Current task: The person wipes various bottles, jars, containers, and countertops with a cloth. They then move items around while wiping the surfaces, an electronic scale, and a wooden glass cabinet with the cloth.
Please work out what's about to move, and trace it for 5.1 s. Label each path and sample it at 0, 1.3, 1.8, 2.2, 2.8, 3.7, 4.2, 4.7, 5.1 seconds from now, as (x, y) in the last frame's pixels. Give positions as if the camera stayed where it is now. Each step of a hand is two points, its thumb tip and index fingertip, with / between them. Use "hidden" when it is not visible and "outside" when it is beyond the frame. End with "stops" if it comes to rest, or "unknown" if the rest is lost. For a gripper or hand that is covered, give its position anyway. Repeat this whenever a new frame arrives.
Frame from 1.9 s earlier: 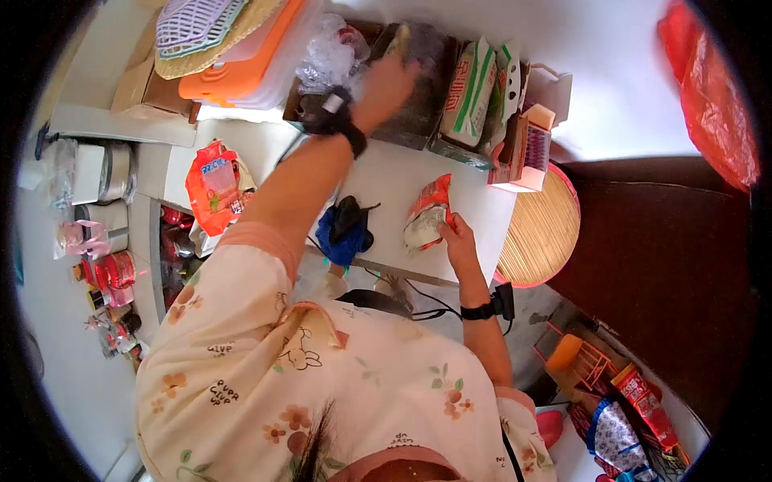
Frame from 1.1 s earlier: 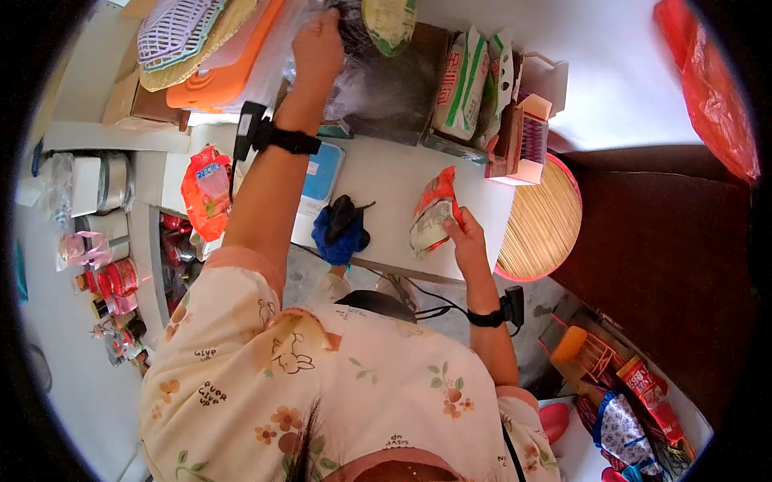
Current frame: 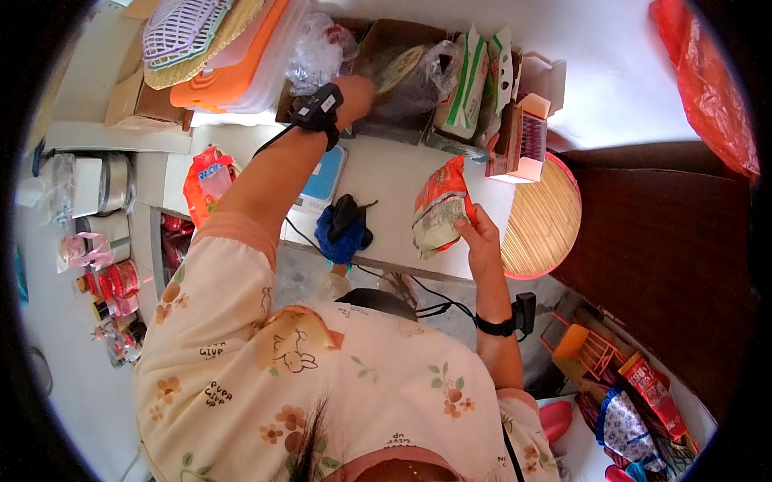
red and white food packet: (442, 207) (427, 136) (390, 53) (382, 58) stops
clear plastic bag with dark contents and yellow label: (416, 75) (430, 48) (425, 62) stops
blue and black cloth: (344, 229) (344, 229) (344, 229) (344, 229) (352, 229) (344, 219) (327, 234) stops
blue and white electronic scale: (321, 183) (321, 183) (321, 183) (321, 183) (321, 183) (321, 183) (293, 182) (210, 222) (113, 203)
left hand: (360, 98)/(361, 90) (375, 102)/(381, 89) (355, 144)/(344, 106) (358, 149)/(348, 111) (350, 240)/(353, 215) (302, 196)/(295, 203) (298, 203)/(291, 202) (231, 245)/(234, 232) (134, 231)/(140, 213)
right hand: (456, 219)/(454, 212) (461, 160)/(462, 136) (386, 91)/(391, 72) (447, 132)/(456, 111) (431, 222)/(423, 204) (365, 226)/(373, 196) (328, 201)/(336, 186) (278, 229)/(276, 211) (249, 191)/(244, 177)

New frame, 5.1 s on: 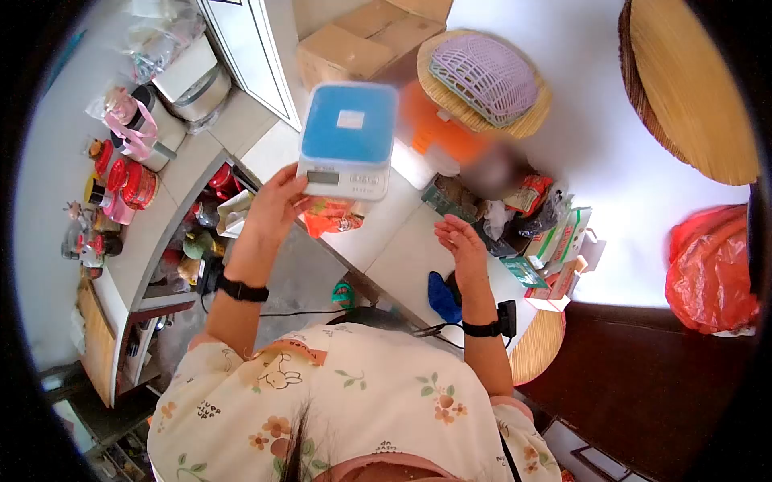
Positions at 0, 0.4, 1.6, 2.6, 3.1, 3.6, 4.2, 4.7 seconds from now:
blue and black cloth: (445, 296) (445, 296) (408, 243) (480, 322) (488, 363) (658, 434) hidden (684, 438)
blue and white electronic scale: (347, 139) (353, 47) hidden hidden hidden hidden hidden hidden
bunch of red-orange plastic packages: (332, 216) (332, 216) (335, 199) (364, 279) (357, 307) (368, 305) (514, 340) (535, 312)
left hand: (302, 173)/(308, 162) (326, 74)/(330, 73) (326, 205)/(312, 183) (354, 282)/(348, 272) (351, 308)/(348, 298) (357, 302)/(354, 287) (509, 338)/(506, 321) (528, 314)/(527, 298)
right hand: (450, 234)/(444, 220) (449, 249)/(442, 238) (389, 257)/(396, 230) (463, 330)/(478, 314) (493, 372)/(499, 359) (649, 441)/(665, 435) unknown

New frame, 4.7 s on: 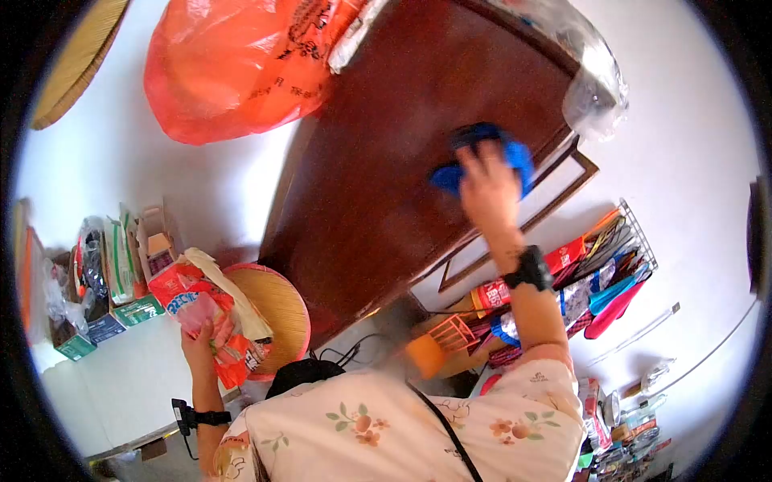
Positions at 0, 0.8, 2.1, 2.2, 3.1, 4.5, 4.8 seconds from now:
blue and black cloth: (485, 163) (358, 94) (330, 254) (343, 244) (360, 218) (507, 143) (448, 174)
bunch of red-orange plastic packages: (210, 313) (215, 321) (213, 342) (215, 344) (262, 348) (273, 314) (276, 316)
wood-framed glass cabinet door: (534, 214) (534, 214) (534, 214) (534, 214) (534, 214) (455, 204) (443, 218)
left hand: (208, 321)/(198, 312) (209, 326)/(201, 322) (210, 345)/(202, 340) (214, 345)/(206, 340) (264, 351)/(251, 346) (275, 319)/(257, 316) (278, 319)/(264, 316)
right hand: (471, 176)/(465, 149) (346, 100)/(344, 78) (326, 271)/(313, 258) (336, 256)/(322, 239) (359, 231)/(357, 221) (517, 145)/(526, 140) (438, 179)/(447, 171)

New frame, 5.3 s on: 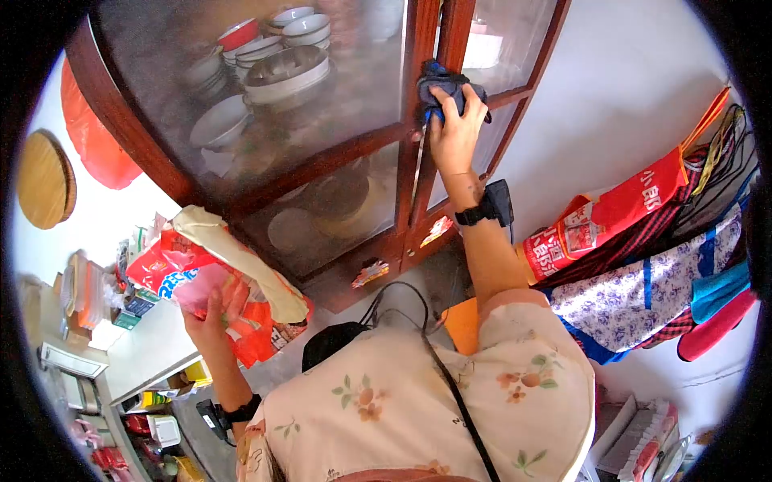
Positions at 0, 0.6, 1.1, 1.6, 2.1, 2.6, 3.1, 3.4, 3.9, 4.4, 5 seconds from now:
blue and black cloth: (448, 94) (447, 86) (424, 86) (409, 144) (475, 144) (492, 112) (477, 143) (471, 203) (403, 235) (352, 263) (337, 279)
bunch of red-orange plastic packages: (221, 283) (246, 278) (241, 286) (251, 289) (284, 285) (299, 293) (295, 293) (294, 290) (283, 296) (246, 354) (234, 398)
left hand: (213, 292)/(199, 283) (242, 286)/(224, 276) (238, 292)/(219, 281) (245, 296)/(229, 282) (278, 290)/(259, 274) (295, 299)/(272, 287) (293, 300)/(272, 288) (289, 295)/(273, 286) (283, 301)/(271, 296) (242, 358)/(231, 355) (232, 401)/(226, 399)
right hand: (440, 116)/(434, 91) (449, 89)/(440, 74) (442, 74)/(442, 48) (417, 161)/(406, 140) (481, 150)/(483, 121) (503, 107)/(496, 89) (483, 132)/(486, 108) (474, 185)/(479, 175) (402, 234)/(413, 220) (333, 275)/(352, 254) (340, 272)/(332, 259)

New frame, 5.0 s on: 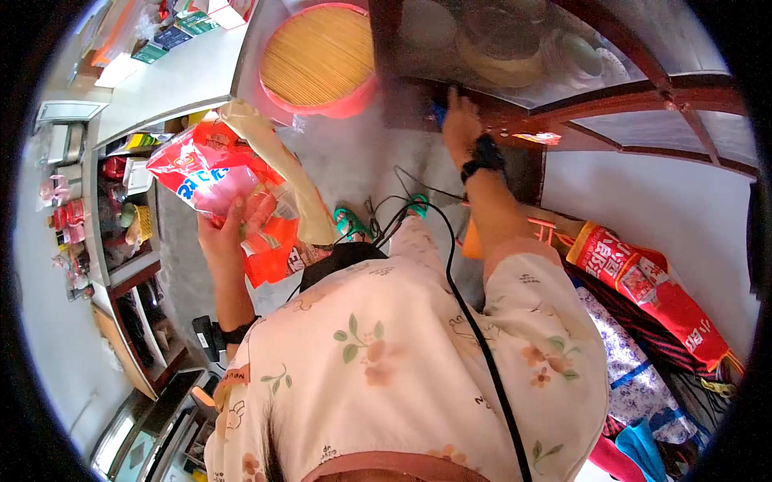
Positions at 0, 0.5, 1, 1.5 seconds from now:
blue and black cloth: (444, 111) (459, 127) outside (638, 59)
bunch of red-orange plastic packages: (241, 193) (252, 187) (256, 161) (278, 145)
left hand: (237, 198)/(228, 191) (245, 191)/(238, 185) (246, 171)/(229, 154) (266, 160)/(248, 141)
right hand: (453, 108)/(455, 89) (468, 113)/(476, 101) unknown

